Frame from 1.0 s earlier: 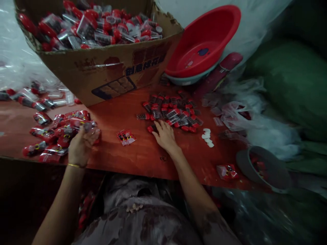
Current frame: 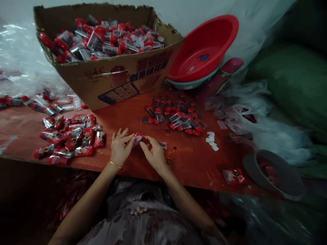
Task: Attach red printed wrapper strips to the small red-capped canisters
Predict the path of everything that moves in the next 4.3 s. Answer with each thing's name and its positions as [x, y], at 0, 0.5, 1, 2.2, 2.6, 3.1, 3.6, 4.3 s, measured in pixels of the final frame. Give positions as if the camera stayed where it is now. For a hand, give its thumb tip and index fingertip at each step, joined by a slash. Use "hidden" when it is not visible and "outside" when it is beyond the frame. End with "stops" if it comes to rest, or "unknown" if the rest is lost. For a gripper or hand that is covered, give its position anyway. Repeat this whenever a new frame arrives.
small red-capped canister: [160, 145] [160, 145] [160, 145] [160, 145] [159, 143] [160, 146] [156, 159] [153, 153]
stack of red printed wrappers: [135, 139] [143, 132] [150, 131] [132, 140] stops
red printed wrapper sleeve: hidden hidden hidden [139, 133] [132, 135] [131, 138] [144, 145] [144, 143]
left hand: [134, 138]/[135, 134] [137, 137]/[136, 136] [137, 134]/[135, 126] [144, 137]/[144, 135] [138, 135]/[136, 135] [138, 137]/[136, 139] [146, 143]/[145, 144] [151, 150]/[147, 146]
right hand: [142, 143]/[141, 138] [148, 134]/[145, 143] [154, 133]/[153, 143] [145, 138]/[142, 142] [156, 144]/[155, 137] [161, 149]/[160, 144] [161, 156]/[153, 158] [159, 151]/[152, 153]

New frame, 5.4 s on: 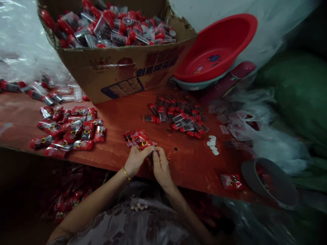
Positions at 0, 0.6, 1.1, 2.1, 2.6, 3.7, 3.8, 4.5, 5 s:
red printed wrapper sleeve: [144, 142] [144, 144] [153, 153] [155, 153] [155, 153] hidden hidden hidden hidden
left hand: [154, 147]/[156, 145] [154, 149]/[155, 144] [157, 157]/[158, 149] [152, 158]/[154, 152] [149, 158]/[152, 151] [91, 121]/[77, 107] [111, 127]/[107, 119] [141, 134]/[142, 130] [148, 139]/[148, 140]
right hand: [154, 152]/[150, 152] [155, 151]/[151, 147] [159, 153]/[155, 152] [156, 157]/[156, 154] [151, 159]/[151, 154] [167, 125]/[173, 116] [165, 131]/[170, 121] [150, 137]/[147, 136] [151, 138]/[149, 145]

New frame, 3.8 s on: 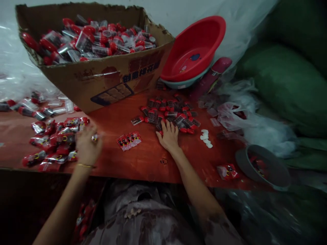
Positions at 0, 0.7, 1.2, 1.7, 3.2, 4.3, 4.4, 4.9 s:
small red-capped canister: hidden [169, 140] [169, 140] [168, 131] [157, 158] [151, 152] [153, 151] [153, 149]
red printed wrapper sleeve: hidden [136, 136] [138, 140] [139, 139] [145, 148] [142, 139] [144, 142] [153, 147]
left hand: [103, 135]/[99, 127] [135, 137]/[136, 133] [141, 141]/[141, 142] [140, 138]/[138, 142] [146, 148]/[146, 147] [149, 149]/[149, 154] [150, 149]/[150, 150] [154, 155]/[154, 149]
right hand: [158, 131]/[162, 121] [142, 140]/[140, 138] [144, 141]/[143, 147] [162, 139]/[156, 137] [157, 161]/[155, 163] [150, 156]/[147, 157] [153, 154]/[150, 148] [156, 154]/[152, 152]

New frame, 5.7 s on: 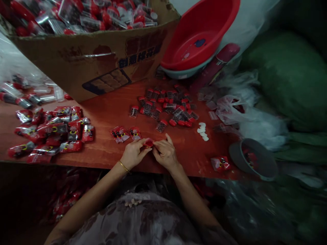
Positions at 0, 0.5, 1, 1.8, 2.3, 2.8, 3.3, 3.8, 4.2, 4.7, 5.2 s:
small red-capped canister: [148, 144] [151, 145] [149, 146] [117, 138] hidden hidden hidden hidden hidden hidden hidden
red printed wrapper sleeve: [148, 143] [151, 144] [149, 146] [116, 136] hidden hidden hidden hidden hidden hidden hidden
small red-capped canister: [162, 125] [162, 125] [162, 125] [162, 125] [158, 133] [161, 134] [161, 134] [161, 134] [158, 135] [156, 154] [151, 154]
red printed wrapper sleeve: [135, 134] [135, 134] [135, 134] [135, 134] [135, 134] [140, 130] [140, 135] [136, 135] [135, 133] [140, 139] [139, 141]
left hand: [150, 148]/[150, 142] [150, 150]/[151, 143] [146, 149]/[149, 144] [123, 141]/[124, 140] [132, 134]/[131, 126] [138, 131]/[140, 126] [143, 138]/[142, 138] [139, 135]/[137, 137] [135, 132]/[134, 135] [139, 136]/[140, 141] [144, 142]/[144, 140]
right hand: [154, 146]/[152, 146] [153, 148]/[150, 146] [153, 147]/[150, 149] [161, 136]/[160, 133] [156, 136]/[159, 128] [144, 134]/[140, 134] [144, 138]/[141, 142] [148, 137]/[144, 141] [158, 138]/[162, 131] [161, 150]/[158, 168] [157, 146]/[150, 160]

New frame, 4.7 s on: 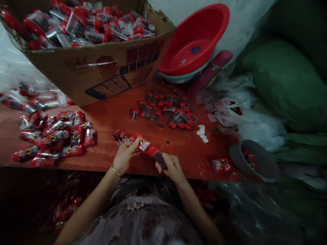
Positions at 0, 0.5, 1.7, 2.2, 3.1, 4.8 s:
small red-capped canister: [157, 157] [152, 156] [153, 151] [152, 148] [148, 143] hidden
left hand: [140, 139]/[141, 144] [145, 145]/[145, 143] [154, 144]/[152, 146] [151, 145]/[152, 145] [146, 147]/[146, 140] [107, 132]/[104, 129]
right hand: [162, 153]/[160, 170] [157, 148]/[151, 162] [156, 145]/[148, 153] [157, 145]/[146, 148] [153, 144]/[150, 144] [163, 124]/[168, 119]

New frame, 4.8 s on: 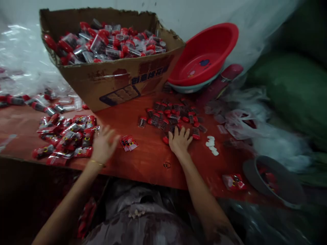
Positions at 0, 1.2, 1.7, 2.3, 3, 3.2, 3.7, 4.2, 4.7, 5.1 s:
small red-capped canister: [168, 139] [168, 141] [165, 143] [157, 161] [154, 156] [152, 155] [148, 152] [147, 154] [148, 152] [149, 150]
left hand: [116, 137]/[113, 133] [143, 145]/[143, 144] [141, 142]/[139, 144] [142, 145]/[141, 148] [147, 150]/[143, 146] [147, 151]/[144, 147] [145, 148]/[146, 148] [147, 145]/[147, 144] [149, 147]/[149, 145] [147, 150]/[149, 154]
right hand: [171, 133]/[176, 127] [146, 145]/[146, 153] [170, 144]/[164, 137] [158, 164]/[156, 155] [153, 158]/[153, 150] [150, 157]/[150, 149] [144, 156]/[146, 149] [142, 158]/[144, 149] [149, 154]/[145, 155] [150, 152]/[146, 153]

